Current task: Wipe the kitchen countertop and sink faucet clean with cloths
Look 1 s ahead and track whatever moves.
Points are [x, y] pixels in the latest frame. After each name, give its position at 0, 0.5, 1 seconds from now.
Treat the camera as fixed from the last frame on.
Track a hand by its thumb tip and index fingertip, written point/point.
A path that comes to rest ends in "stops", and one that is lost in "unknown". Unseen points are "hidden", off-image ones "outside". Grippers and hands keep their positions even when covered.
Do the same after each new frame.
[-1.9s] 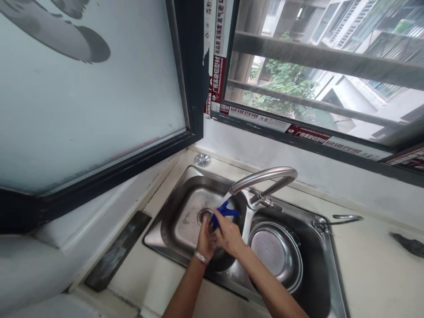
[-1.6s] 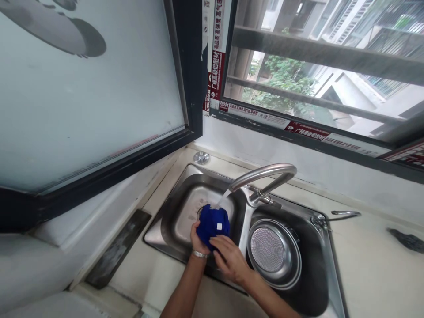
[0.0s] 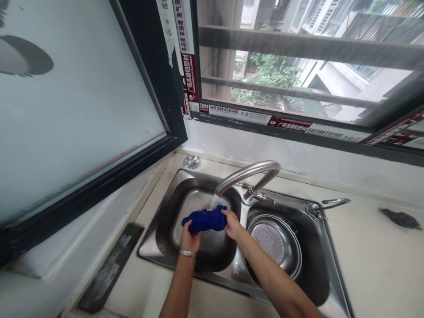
left hand: [196, 222]/[195, 219] [183, 211]/[187, 205] [199, 215]/[193, 204]
right hand: [219, 213]/[220, 212] [216, 202]/[210, 206] [217, 208]/[218, 209]

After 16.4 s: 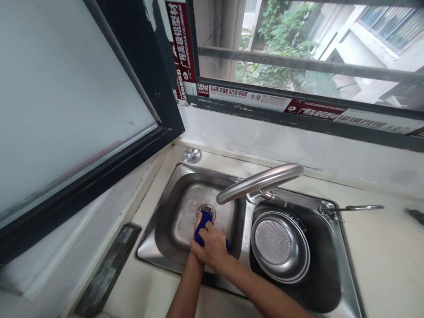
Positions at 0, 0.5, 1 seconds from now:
right hand: [193, 235]/[199, 235] [191, 232]/[194, 231] [218, 237]/[214, 218]

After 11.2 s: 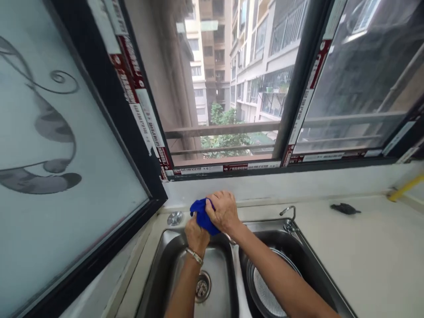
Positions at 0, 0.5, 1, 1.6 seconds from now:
blue cloth: [205, 216] [231, 223] [224, 221] [213, 218]
left hand: [200, 219]/[204, 218] [194, 214]/[199, 217] [202, 216]/[200, 218] [150, 226]/[164, 215]
right hand: [206, 205]/[205, 204] [228, 210]/[225, 211] unknown

